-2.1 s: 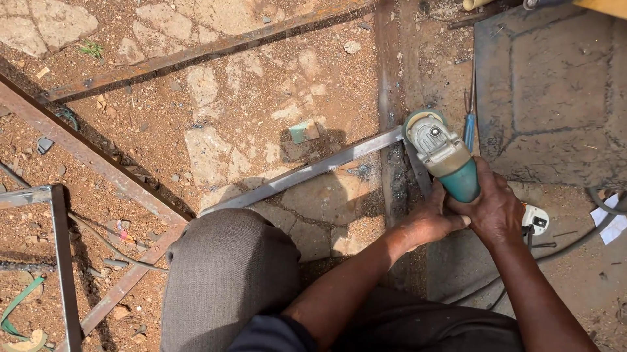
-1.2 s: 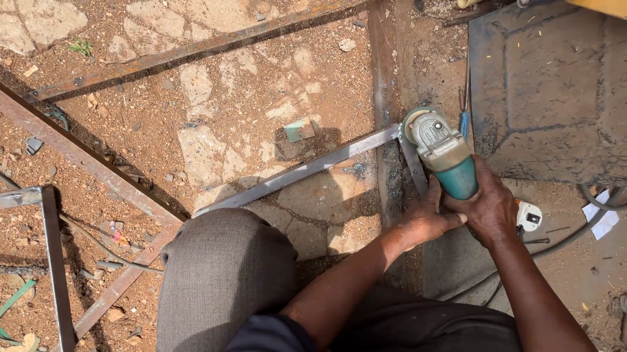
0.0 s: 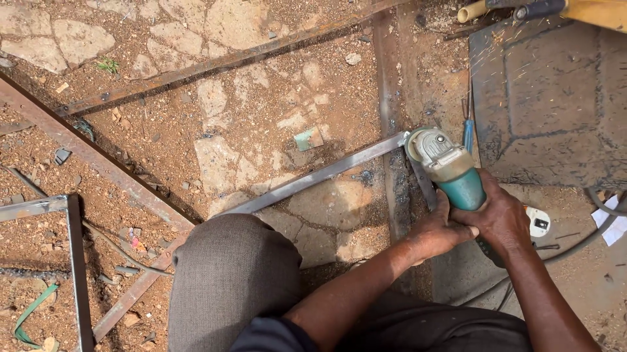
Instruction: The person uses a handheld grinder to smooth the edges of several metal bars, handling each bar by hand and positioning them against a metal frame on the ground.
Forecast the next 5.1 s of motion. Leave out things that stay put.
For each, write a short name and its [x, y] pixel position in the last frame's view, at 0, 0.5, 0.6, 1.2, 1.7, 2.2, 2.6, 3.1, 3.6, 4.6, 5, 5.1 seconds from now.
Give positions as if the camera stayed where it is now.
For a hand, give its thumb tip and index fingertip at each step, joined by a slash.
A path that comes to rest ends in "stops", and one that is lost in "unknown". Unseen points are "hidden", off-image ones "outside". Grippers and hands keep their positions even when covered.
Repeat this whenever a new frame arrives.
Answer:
teal and silver angle grinder: [457, 178] [458, 174] [457, 174] [456, 169] [450, 172] [444, 175] [446, 167] [447, 169] [450, 169] [451, 169] [451, 164] [453, 163]
left hand: [477, 232]/[437, 191] [476, 229]/[437, 186] [475, 228]/[436, 186] [471, 225]/[438, 181] [471, 245]/[462, 210] [468, 216]/[467, 173] [463, 219]/[451, 175] [464, 221]/[442, 175] [465, 222]/[442, 174] [469, 222]/[442, 173] [468, 220]/[439, 171] [468, 219]/[437, 169]
right hand: [450, 217]/[476, 170] [454, 215]/[479, 164] [450, 215]/[477, 165] [450, 211]/[473, 161] [440, 253]/[464, 216] [442, 201]/[471, 157] [444, 198]/[470, 157] [445, 201]/[472, 155] [445, 201]/[474, 156] [445, 202]/[475, 156] stops

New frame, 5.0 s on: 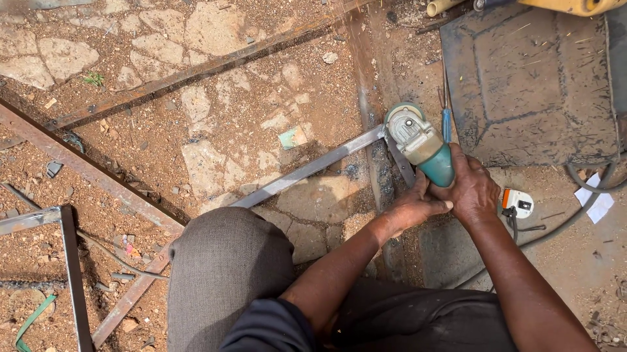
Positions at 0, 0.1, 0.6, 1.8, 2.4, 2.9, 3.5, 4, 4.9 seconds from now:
teal and silver angle grinder: [431, 154] [433, 153] [435, 156] [434, 158] [432, 156] [429, 154] [428, 166] [450, 188] [501, 179]
L-shaped silver metal bar: [313, 167] [313, 167] [313, 167] [313, 167] [313, 167] [313, 167] [313, 167] [313, 167] [305, 156]
left hand: [451, 206]/[421, 162] [450, 205]/[419, 161] [453, 207]/[422, 162] [448, 209]/[420, 165] [447, 206]/[416, 165] [450, 203]/[418, 164] [439, 212]/[423, 179] [384, 224]/[359, 231] [310, 160]/[300, 149]
right hand: [426, 188]/[454, 142] [426, 187]/[455, 141] [427, 187]/[456, 143] [427, 186]/[453, 144] [428, 190]/[454, 143] [427, 189]/[449, 143] [427, 201]/[441, 153] [454, 228]/[466, 178] [481, 213]/[525, 168]

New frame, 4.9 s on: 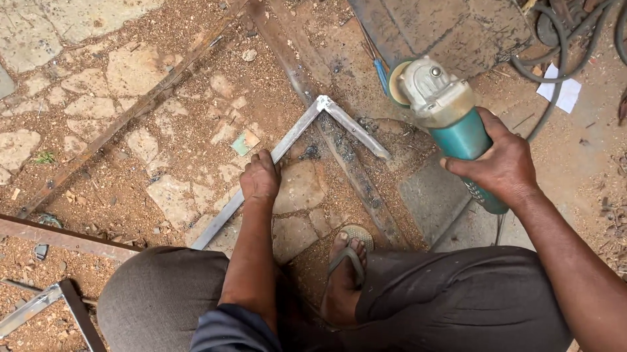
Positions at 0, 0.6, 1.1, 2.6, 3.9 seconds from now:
teal and silver angle grinder: [455, 125] [447, 148] [451, 169] [416, 176] [427, 178]
L-shaped silver metal bar: [268, 162] [263, 181] [269, 186] [264, 188] [265, 182]
left hand: [279, 164]/[266, 157] [257, 179]/[255, 185] [266, 188]/[263, 193] [275, 189]/[269, 189] [274, 185]/[268, 184]
right hand: [445, 166]/[475, 107] [445, 185]/[468, 130] [436, 197]/[464, 153] [416, 210]/[438, 159] [417, 211]/[449, 163]

